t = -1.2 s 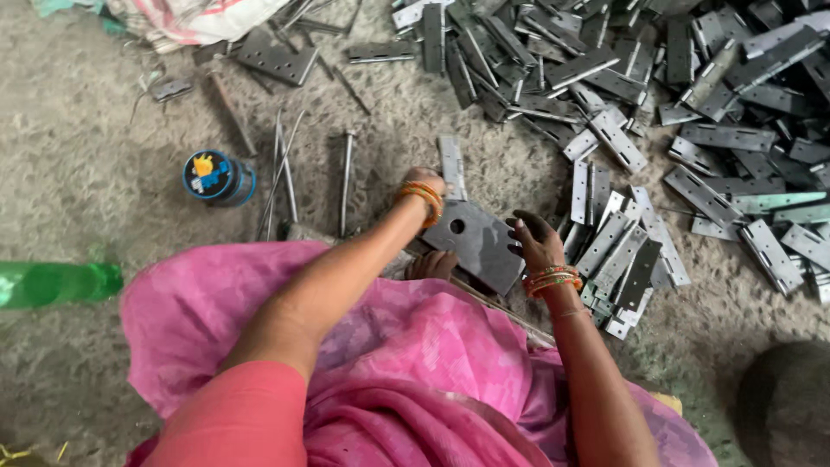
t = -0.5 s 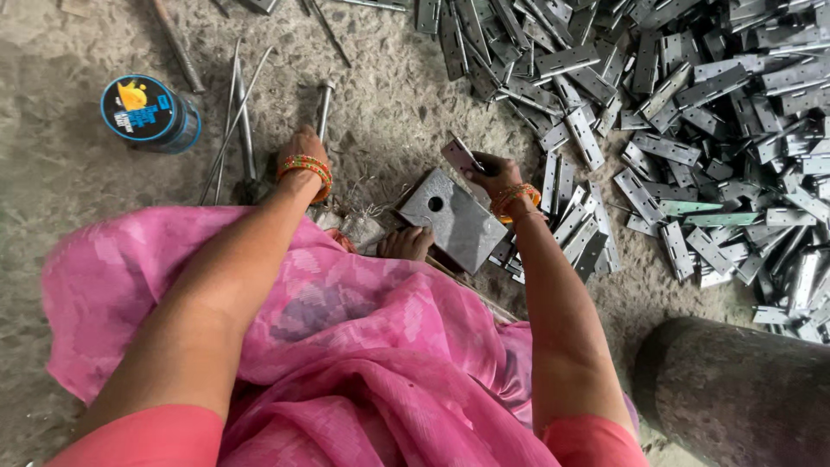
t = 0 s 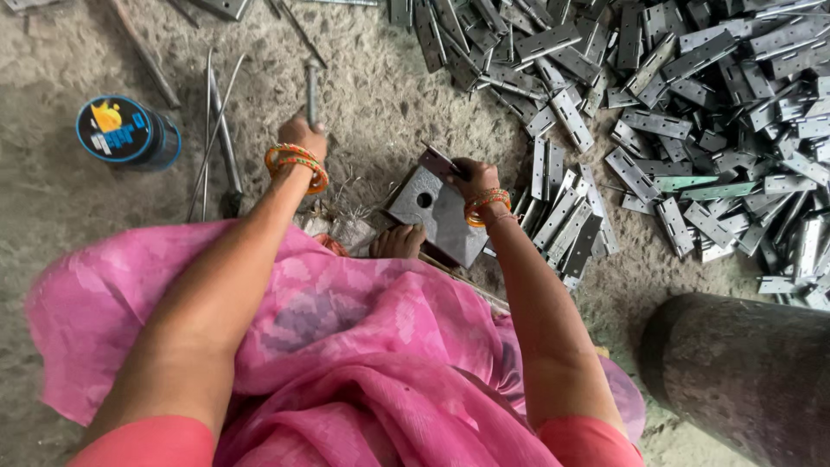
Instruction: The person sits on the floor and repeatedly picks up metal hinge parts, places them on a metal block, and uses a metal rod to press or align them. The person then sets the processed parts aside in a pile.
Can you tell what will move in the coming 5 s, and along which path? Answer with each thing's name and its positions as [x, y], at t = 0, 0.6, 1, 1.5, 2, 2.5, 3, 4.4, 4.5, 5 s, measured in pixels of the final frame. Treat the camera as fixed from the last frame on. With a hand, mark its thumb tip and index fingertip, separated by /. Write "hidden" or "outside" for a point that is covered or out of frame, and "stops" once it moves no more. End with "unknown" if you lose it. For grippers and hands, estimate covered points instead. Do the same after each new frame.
steel rod with bolt head: [311, 104] [413, 154] [428, 120] [456, 54] [417, 163] [406, 64] [390, 63] [395, 52] [402, 79] [420, 143]
metal hinge: [442, 166] [437, 170] [441, 170] [435, 171] [434, 176] [435, 176] [431, 189] [441, 181] [437, 183] [420, 189]
left hand: [320, 116]/[313, 118] [385, 169]/[390, 159] [439, 53]/[442, 12] [408, 100]/[413, 81] [384, 186]/[389, 174] [378, 117]/[377, 102] [375, 123]/[379, 129] [376, 86]/[377, 90] [367, 63]/[380, 56] [395, 157]/[376, 160]
right hand: [439, 172]/[444, 149] [439, 174]/[444, 158] [437, 173]/[443, 158] [436, 173]/[442, 159] [437, 175]/[442, 163] [442, 181]/[449, 160] [442, 200]/[451, 192] [447, 196]/[451, 195] [443, 202]/[448, 202] [436, 200]/[438, 195]

